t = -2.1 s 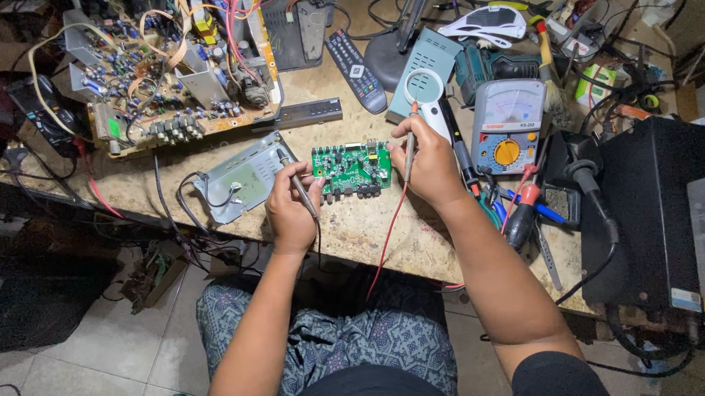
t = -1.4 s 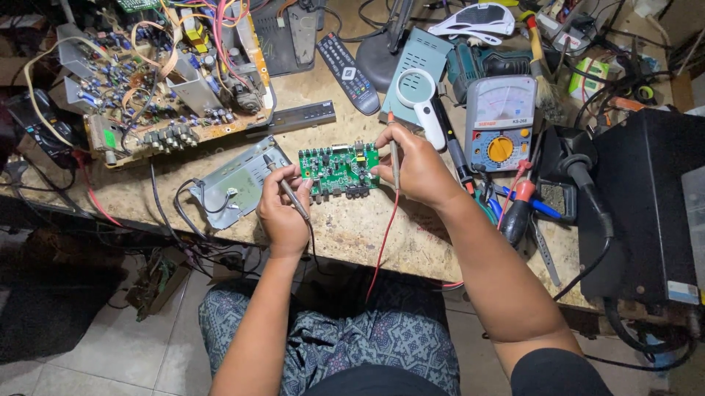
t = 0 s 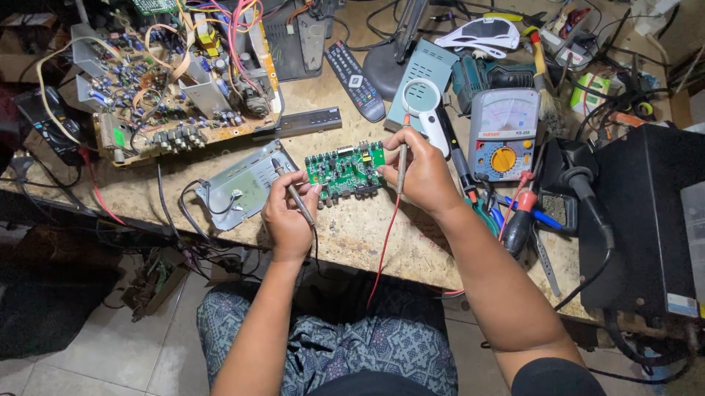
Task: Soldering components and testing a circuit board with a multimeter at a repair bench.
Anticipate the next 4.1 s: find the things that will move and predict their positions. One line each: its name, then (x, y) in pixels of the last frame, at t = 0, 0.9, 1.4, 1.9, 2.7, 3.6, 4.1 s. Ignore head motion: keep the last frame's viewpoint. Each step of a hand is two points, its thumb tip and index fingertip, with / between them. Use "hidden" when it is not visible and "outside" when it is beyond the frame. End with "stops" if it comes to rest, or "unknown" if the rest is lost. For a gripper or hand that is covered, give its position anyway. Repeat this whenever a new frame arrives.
right hand: (385, 172)/(392, 151) (383, 169)/(389, 149) (381, 170)/(388, 155) (381, 164)/(389, 151) (379, 171)/(385, 154) (381, 161)/(385, 149) (382, 155)/(387, 145)

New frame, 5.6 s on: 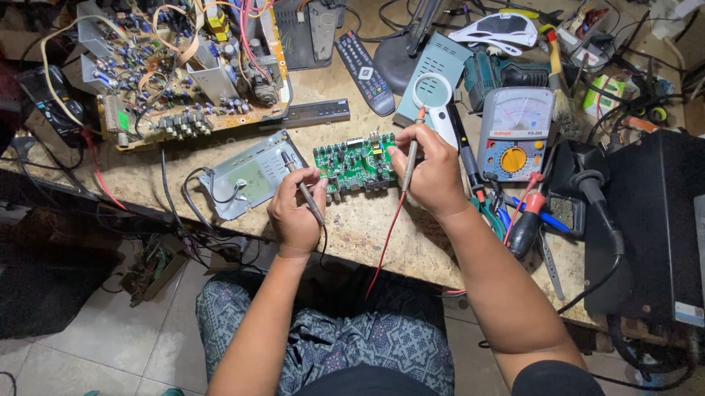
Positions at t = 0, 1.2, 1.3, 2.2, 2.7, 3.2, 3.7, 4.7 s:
small green circuit board: (355, 166) (355, 191) (354, 192) (353, 164) (354, 160) stops
multimeter probe with black lead: (305, 191) (310, 193) (308, 192) (305, 193) (306, 189) (313, 179) stops
multimeter probe with red lead: (413, 152) (391, 179) (390, 180) (388, 177) (412, 163) (401, 166) (390, 171) (389, 171)
left hand: (323, 179)/(311, 172) (317, 177)/(319, 168) (315, 177)/(319, 165) (316, 177)/(317, 157) (323, 179)/(330, 170) (339, 181)/(338, 177) stops
right hand: (392, 149)/(398, 142) (380, 204)/(381, 177) (380, 207)/(381, 180) (372, 197)/(377, 172) (386, 153)/(372, 140) (372, 173)/(371, 169) (370, 182)/(371, 178) (371, 182)/(371, 178)

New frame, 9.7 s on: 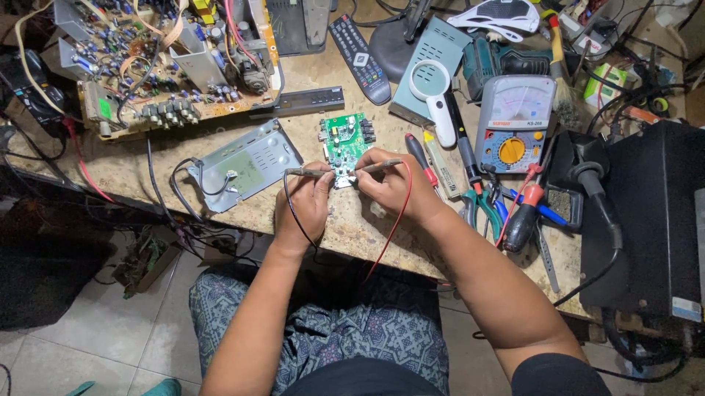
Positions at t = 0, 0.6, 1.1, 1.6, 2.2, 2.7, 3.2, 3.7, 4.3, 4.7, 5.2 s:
small green circuit board: (347, 150) (347, 150) (347, 150) (347, 150) (347, 150) (347, 150) (360, 150) (365, 152) (366, 147) (369, 136) (368, 133)
multimeter probe with black lead: (311, 172) (312, 172) (297, 167) (292, 167) (292, 167) (304, 169) (337, 103) (335, 127) stops
multimeter probe with red lead: (379, 166) (378, 164) (406, 277) (406, 180) (406, 126) (404, 143) (386, 159) (393, 148) (399, 140) (413, 131) (411, 130)
left hand: (330, 172)/(328, 169) (332, 171)/(330, 168) (319, 171)/(324, 167) (319, 168)/(322, 169) (316, 168)/(320, 167) (320, 157)/(324, 150) (349, 85)/(354, 76) (351, 112)/(353, 101) (356, 121)/(356, 104) (355, 110)/(352, 97) (360, 115)/(354, 98)
right hand: (360, 175)/(357, 171) (360, 175)/(359, 170) (393, 384)/(353, 303) (417, 371)/(343, 362) (379, 101)/(365, 103) (382, 130)/(381, 116) (375, 155)/(375, 144) (386, 136)/(381, 136) (385, 127)/(382, 120) (388, 124)/(403, 108) (387, 125)/(398, 106)

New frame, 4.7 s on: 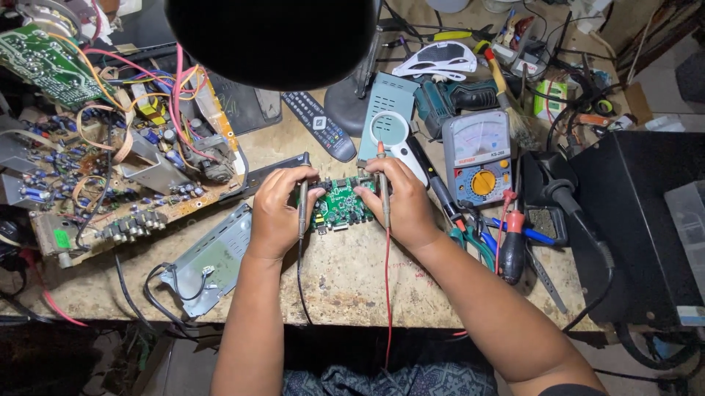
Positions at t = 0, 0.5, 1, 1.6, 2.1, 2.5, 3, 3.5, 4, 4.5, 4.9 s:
multimeter probe with black lead: (303, 201) (305, 205) (307, 206) (306, 202) (308, 204) (308, 206) (284, 210) (291, 228) (302, 227) (305, 222) (307, 222)
multimeter probe with red lead: (383, 190) (381, 192) (382, 192) (384, 189) (401, 183) (404, 188) (407, 179) (390, 177) (374, 192) (370, 196) (370, 199)
left hand: (321, 185)/(316, 174) (327, 191)/(317, 177) (327, 191)/(318, 176) (327, 189)/(318, 174) (321, 201)/(315, 183) (318, 190)/(313, 179) (300, 192)/(301, 174) (316, 222)/(312, 218) (324, 218)/(319, 214) stops
right hand: (357, 187)/(368, 171) (357, 191)/(363, 173) (356, 186)/(362, 171) (369, 179)/(364, 168) (382, 167)/(380, 160) (389, 166)/(379, 152) (384, 168)/(379, 153) (368, 182)/(364, 173) (350, 201)/(347, 195) (349, 205)/(344, 198) (348, 207)/(344, 201)

